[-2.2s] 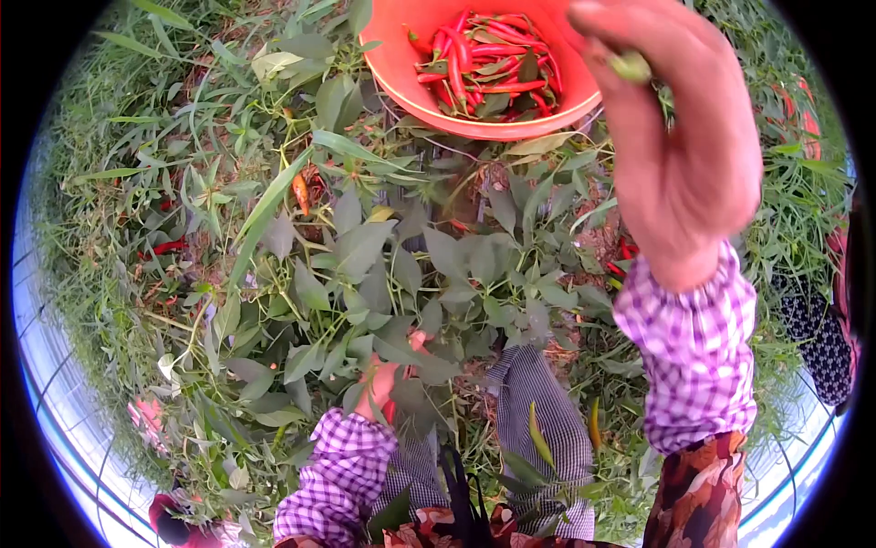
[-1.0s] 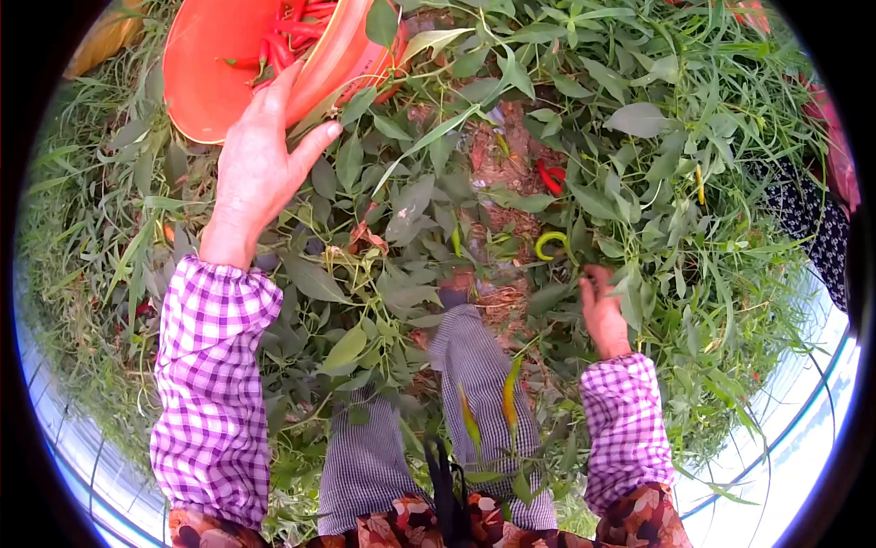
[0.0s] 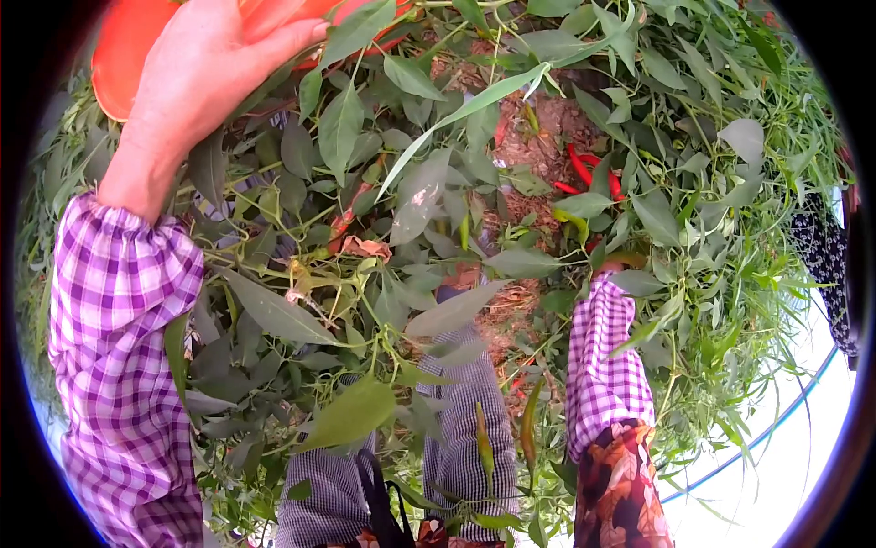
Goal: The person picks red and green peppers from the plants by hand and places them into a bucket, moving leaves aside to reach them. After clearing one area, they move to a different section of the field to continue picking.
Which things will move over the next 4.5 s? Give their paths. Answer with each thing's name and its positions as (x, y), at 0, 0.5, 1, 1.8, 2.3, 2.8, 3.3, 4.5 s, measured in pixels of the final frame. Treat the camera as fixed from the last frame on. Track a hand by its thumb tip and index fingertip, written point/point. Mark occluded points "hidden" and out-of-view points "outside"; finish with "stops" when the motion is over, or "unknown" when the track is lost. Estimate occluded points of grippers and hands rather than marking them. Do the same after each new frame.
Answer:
orange plastic bucket: (233, 34) (134, 70) (126, 80) (133, 75) (251, 37) (253, 20) outside (245, 28)
red pepper with leafy stem: hidden hidden (577, 293) (595, 301) (584, 298) (591, 307) hidden hidden
pepper plant branch with curved green pepper: (595, 226) (595, 226) (595, 226) (595, 226) (595, 226) (595, 226) (595, 226) (655, 224)
left hand: (307, 32)/(279, 18) (351, 32)/(308, 9) (330, 31)/(265, 26) (328, 35)/(275, 18) (313, 49)/(285, 26) (305, 59)/(281, 33) (275, 41)/(286, 16) (599, 205)/(603, 188)
right hand: (595, 222)/(592, 220) (606, 242)/(600, 238) (592, 272)/(588, 271) (613, 266)/(604, 264) (602, 263)/(601, 265) (547, 346)/(551, 342) unknown

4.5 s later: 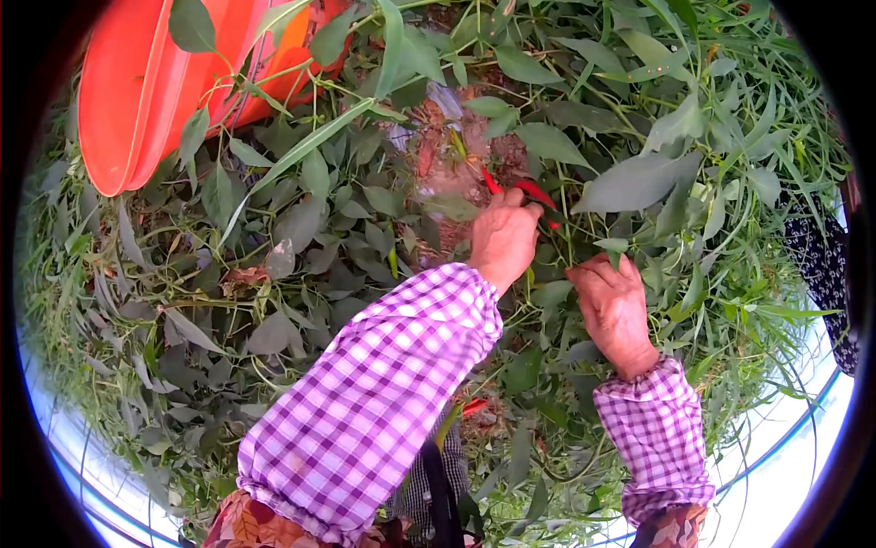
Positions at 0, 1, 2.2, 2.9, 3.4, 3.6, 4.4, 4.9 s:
bunch of red peppers: (523, 192) (523, 201) hidden hidden (522, 409) (500, 376) (479, 251) (483, 297)
pepper plant branch with curved green pepper: (602, 247) (600, 252) (598, 256) (576, 237) (577, 261) (568, 270) (595, 272) (597, 283)
left hand: (531, 232)/(535, 213) (545, 243)/(554, 221) (579, 252)/(586, 251) (560, 253)/(566, 235) (567, 317)/(562, 311) (572, 325)/(567, 327) (545, 236)/(547, 237) (516, 278)/(512, 258)
right hand: (583, 289)/(573, 273) (584, 295)/(584, 281) (567, 282)/(587, 253) (612, 274)/(618, 271) (608, 282)/(605, 272) (602, 284)/(600, 282) (635, 271)/(629, 255) (636, 274)/(640, 244)

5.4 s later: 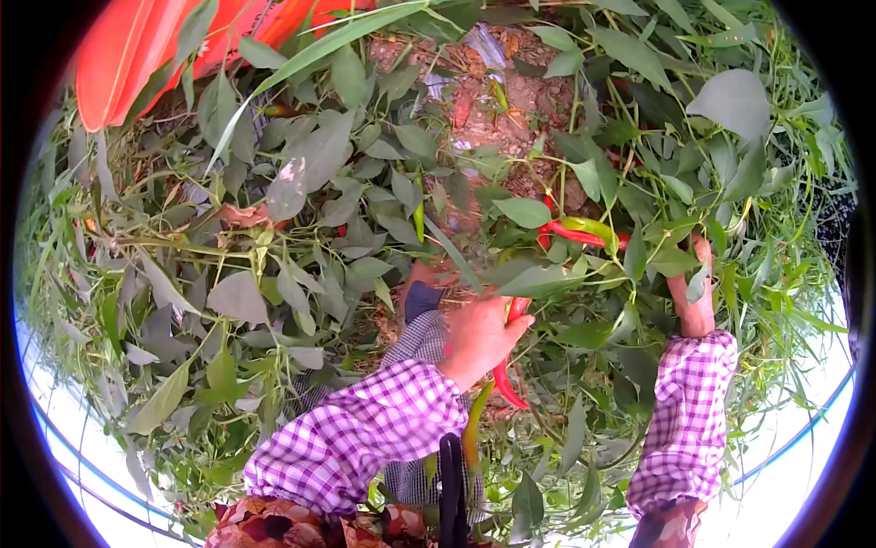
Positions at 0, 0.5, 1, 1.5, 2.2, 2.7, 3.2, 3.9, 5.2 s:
orange plastic bucket: (192, 44) (192, 44) (192, 44) (192, 44) (192, 44) (192, 44) (192, 44) outside outside
bunch of red peppers: (508, 359) (456, 395) (479, 217) (457, 297) (501, 332) (546, 282) (489, 492) hidden hidden
pepper plant branch with curved green pepper: (623, 247) (633, 241) (622, 237) (622, 235) (611, 231) (603, 213) (626, 221) (601, 192) hidden
left hand: (527, 318)/(514, 304) (485, 361)/(471, 337) (542, 235)/(546, 223) (522, 298)/(523, 286) (521, 343)/(514, 315) (585, 315)/(588, 287) (552, 501)/(553, 457) outside outside
right hand: (665, 239)/(667, 222) (671, 227)/(676, 226) (662, 232)/(666, 228) (658, 233)/(659, 227) (651, 256)/(647, 235) (634, 244)/(628, 227) (652, 247)/(652, 226) (594, 272)/(614, 236) (639, 200)/(647, 196)

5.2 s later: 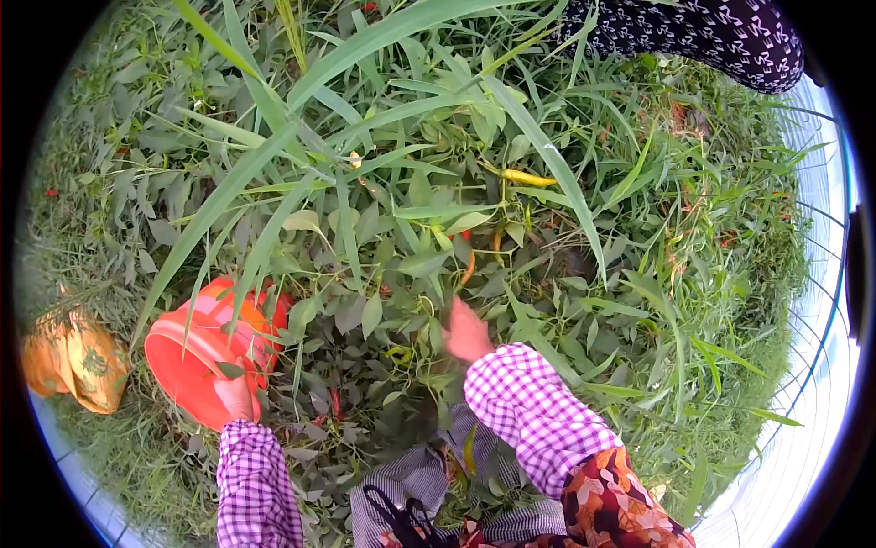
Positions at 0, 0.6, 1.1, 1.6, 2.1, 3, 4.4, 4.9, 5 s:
orange plastic bucket: (216, 353) (218, 348) (243, 341) (258, 318) stops
left hand: (240, 355)/(241, 365) (238, 355)/(242, 364) (313, 374)/(304, 368) (452, 301)/(449, 293) (444, 316)/(445, 303) (449, 276)/(447, 273) (437, 292)/(431, 270) (440, 295)/(441, 278) (438, 294)/(438, 279)
right hand: (431, 327)/(457, 294) (436, 331)/(455, 305) (435, 318)/(439, 310) (452, 333)/(457, 316) (450, 260)/(450, 255) (498, 301)/(499, 286) (468, 273)/(469, 271) (469, 258)/(469, 257) (464, 254)/(464, 253)

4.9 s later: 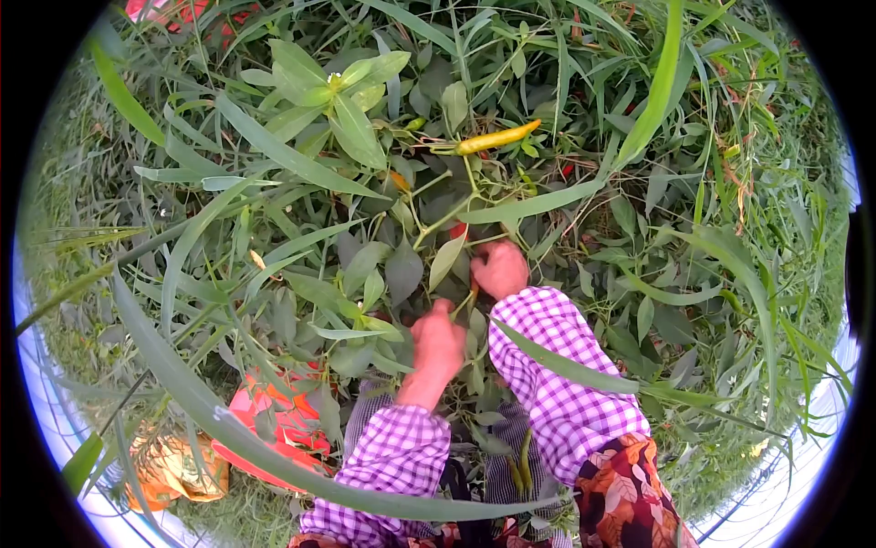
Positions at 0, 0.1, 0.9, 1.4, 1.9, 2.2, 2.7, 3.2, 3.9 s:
pair of red peppers: (458, 232) (458, 232) (468, 238) (466, 239) (506, 262) (503, 272) hidden hidden hidden
left hand: (451, 329)/(448, 304) (450, 327)/(446, 305) (456, 330)/(450, 311) (452, 336)/(445, 314) (460, 320)/(458, 298) (507, 332)/(525, 293) (514, 336)/(499, 308) (504, 343)/(494, 319) (529, 333)/(521, 318)
right hand: (480, 256)/(480, 252) (473, 251)/(475, 246) (468, 261)/(474, 253) (460, 258)/(466, 256) (525, 295)/(532, 281) (534, 329)/(537, 304) (601, 196)/(592, 201) (573, 173)/(573, 169) (590, 167)/(594, 160)

